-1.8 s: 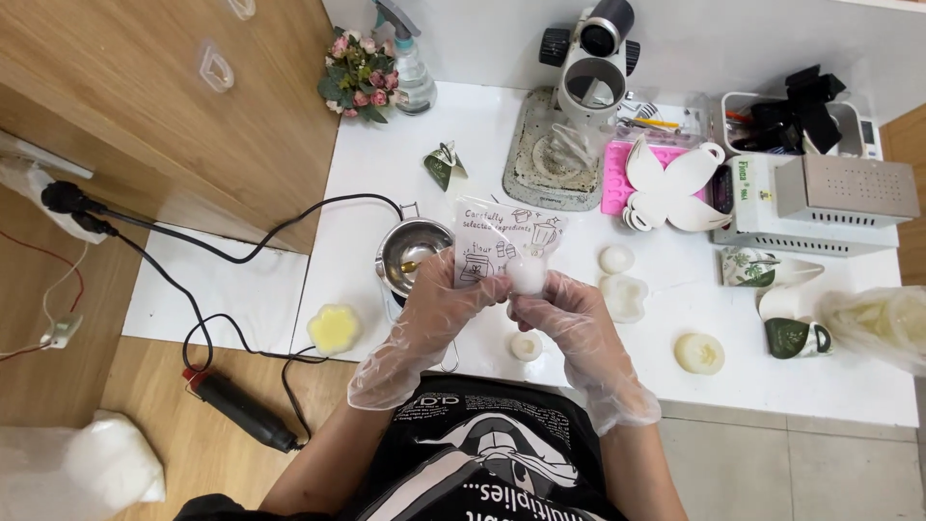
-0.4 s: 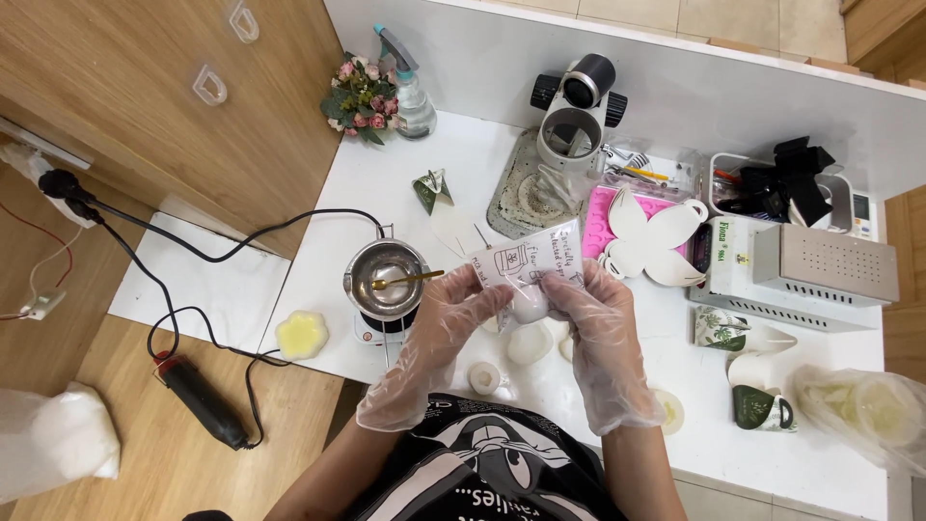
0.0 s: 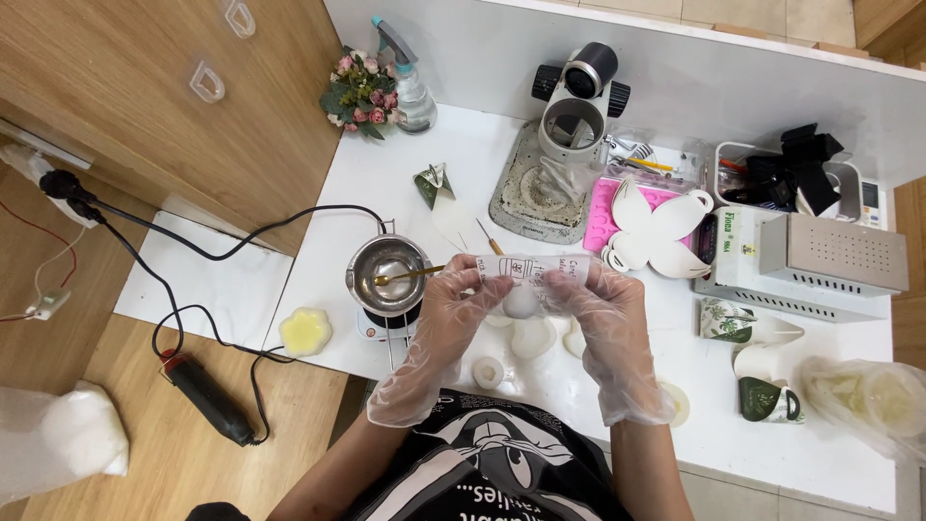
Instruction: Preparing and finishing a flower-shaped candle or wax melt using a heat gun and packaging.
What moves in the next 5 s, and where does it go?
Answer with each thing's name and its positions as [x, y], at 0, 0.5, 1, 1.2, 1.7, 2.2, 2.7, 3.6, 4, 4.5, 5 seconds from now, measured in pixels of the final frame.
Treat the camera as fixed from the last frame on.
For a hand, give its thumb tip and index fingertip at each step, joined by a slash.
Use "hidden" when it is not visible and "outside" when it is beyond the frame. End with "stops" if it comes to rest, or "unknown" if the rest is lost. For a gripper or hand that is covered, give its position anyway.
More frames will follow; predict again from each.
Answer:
small white candle in a printed translucent bag: [527, 281] [526, 267] [532, 266] [533, 268] [532, 281] [536, 284] [529, 297] [542, 316] [549, 309] [537, 302] [523, 291]
left hand: [508, 283]/[514, 289] [495, 271]/[507, 274] [508, 285]/[499, 299] [514, 290]/[489, 297] [506, 285]/[485, 294] [520, 290]/[492, 227] [523, 285]/[551, 292] [547, 323]/[558, 329] [553, 312]/[558, 327] [541, 282]/[542, 286] [512, 257]/[514, 263]
right hand: [551, 279]/[543, 271] [560, 274]/[543, 276] [566, 278]/[578, 287] [563, 279]/[579, 288] [563, 279]/[575, 252] [556, 275]/[556, 261] [569, 285]/[555, 278] [555, 280]/[550, 287] [558, 271]/[552, 276] [562, 275]/[552, 257] [552, 276]/[538, 277]

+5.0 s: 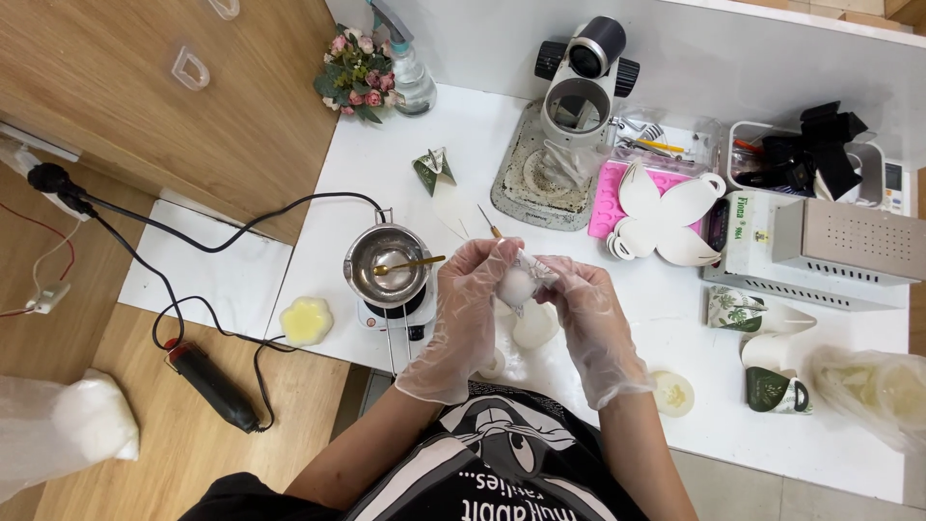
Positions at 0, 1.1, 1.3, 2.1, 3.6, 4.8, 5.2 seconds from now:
small white candle in a printed translucent bag: [521, 281] [533, 278] [530, 278] [523, 271] [577, 277] [542, 227] [555, 217]
green leaf-patterned paper gift box: [433, 171] [433, 171] [433, 171] [433, 171] [446, 183] [513, 180] [526, 183]
left hand: [508, 246]/[511, 252] [519, 247]/[516, 250] [516, 244]/[513, 247] [498, 235]/[482, 241] [456, 189]/[442, 152] [533, 195]/[506, 162] [545, 201]/[515, 164]
right hand: [551, 264]/[537, 266] [557, 279]/[553, 254] [554, 275]/[545, 257] [516, 285]/[519, 249] [582, 285]/[593, 260] [535, 238]/[545, 216] [547, 225]/[563, 212]

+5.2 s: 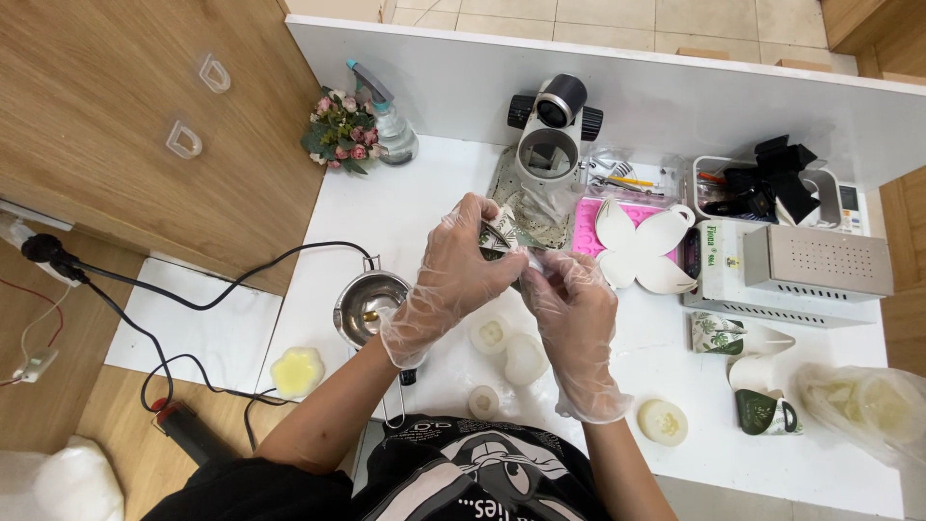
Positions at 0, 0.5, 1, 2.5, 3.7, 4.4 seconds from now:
green leaf-patterned paper gift box: [502, 234] [519, 247] [517, 264] [512, 291] [515, 298] [530, 293]
left hand: [521, 252]/[489, 217] [523, 264]/[503, 215] [498, 247]/[481, 214] [503, 296]/[509, 277] [498, 275]/[491, 287] [515, 274]/[505, 279]
right hand: [526, 274]/[540, 259] [528, 268]/[608, 220] [623, 327]/[566, 253] [523, 304]/[524, 261] [525, 305]/[530, 295] [527, 302]/[538, 290]

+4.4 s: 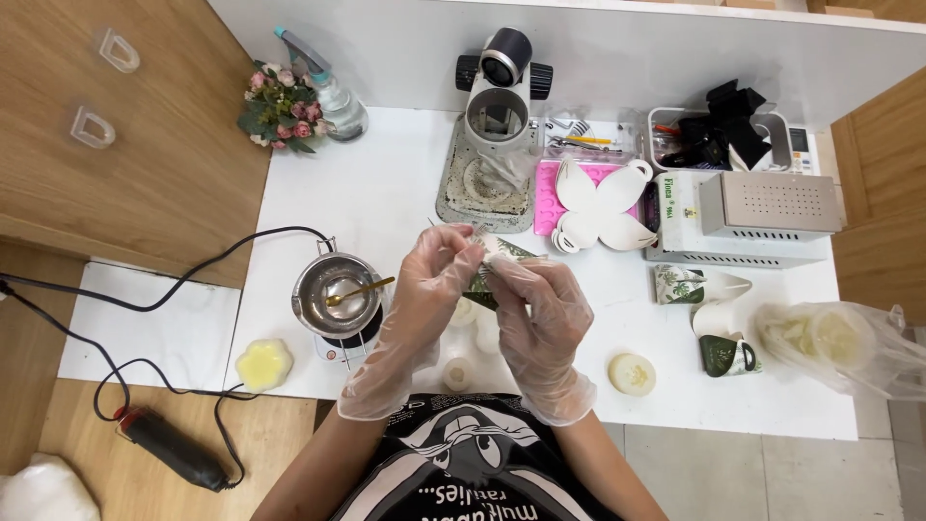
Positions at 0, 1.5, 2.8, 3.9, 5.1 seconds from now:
green leaf-patterned paper gift box: [493, 268] [389, 179] [386, 162] stops
flower-shaped mold with yellow wax: [263, 365] [263, 365] [263, 365] [299, 351] [280, 363]
black cordless handheld blower: [505, 56] [505, 56] [505, 56] [505, 56] [527, 45]
left hand: [478, 250]/[469, 256] [374, 169]/[378, 163] [226, 436]/[227, 433] [267, 349]/[283, 354] [219, 363]/[271, 332]
right hand: [489, 278]/[498, 264] [545, 280]/[550, 257] [428, 381]/[432, 356] [408, 388]/[420, 360] [516, 67]/[538, 37]

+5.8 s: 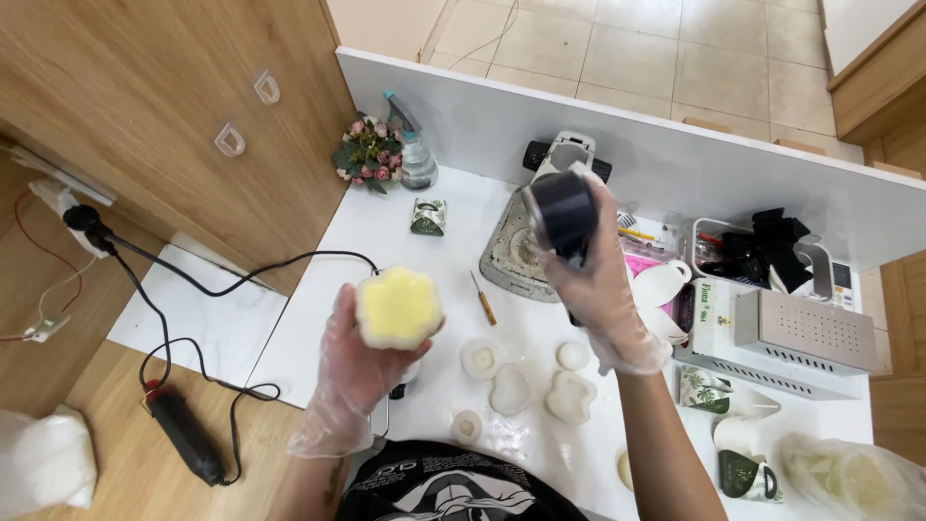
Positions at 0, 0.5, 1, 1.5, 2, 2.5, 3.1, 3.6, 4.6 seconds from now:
flower-shaped mold with yellow wax: [398, 308] [448, 316] [441, 311] [440, 316] [442, 313] [448, 326] [448, 323] [458, 319] [472, 339]
black cordless handheld blower: [564, 211] [528, 312] [520, 327] [510, 331] [509, 332] [511, 331] [502, 333] [503, 333] [519, 330]
left hand: [335, 284]/[392, 275] [402, 297]/[450, 280] [410, 300]/[443, 279] [400, 310]/[451, 286] [399, 293]/[448, 282] [424, 303]/[448, 289] [409, 292]/[447, 282] [426, 296]/[451, 276] [446, 304]/[473, 310]
right hand: [533, 246]/[605, 165] [541, 324]/[557, 270] [531, 341]/[564, 289] [518, 346]/[552, 291] [517, 349]/[546, 290] [522, 350]/[551, 291] [514, 354]/[541, 291] [513, 352]/[542, 293] [527, 350]/[552, 289]

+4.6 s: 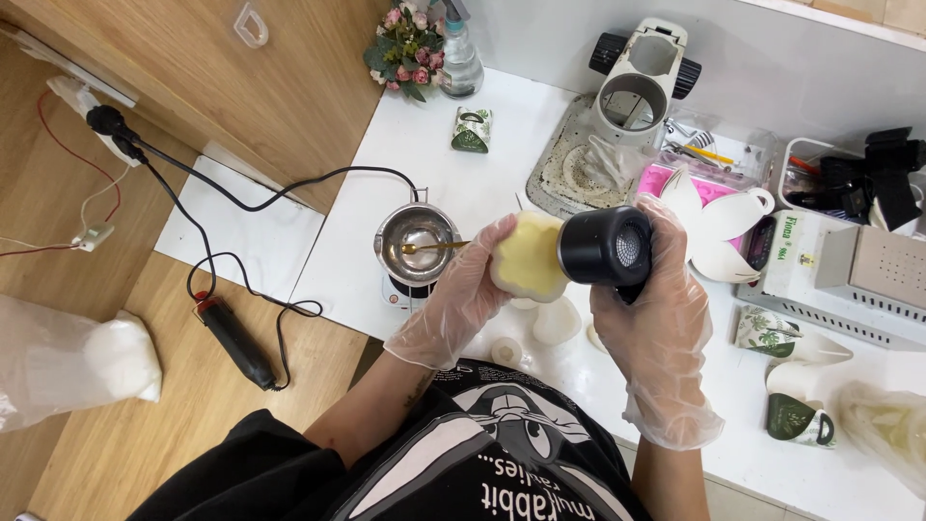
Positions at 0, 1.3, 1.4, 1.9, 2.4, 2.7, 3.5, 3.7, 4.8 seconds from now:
flower-shaped mold with yellow wax: [531, 256] [526, 262] [526, 262] [544, 269] [543, 266] [538, 278] [532, 263] [529, 261] [551, 325]
black cordless handheld blower: [605, 247] [589, 254] [586, 257] [598, 254] [606, 255] [599, 259] [602, 255] [599, 256] [589, 257]
left hand: [505, 216]/[531, 224] [504, 222]/[532, 230] [501, 222]/[530, 229] [514, 227]/[546, 239] [509, 227]/[543, 237] [522, 234]/[541, 238] [495, 218]/[542, 231] [493, 218]/[533, 228] [526, 243]/[546, 268]
right hand: [598, 271]/[642, 203] [589, 281]/[626, 209] [585, 283]/[622, 212] [589, 286]/[629, 212] [593, 285]/[634, 210] [589, 288]/[629, 212] [595, 283]/[640, 211] [586, 286]/[628, 212] [568, 282]/[604, 226]

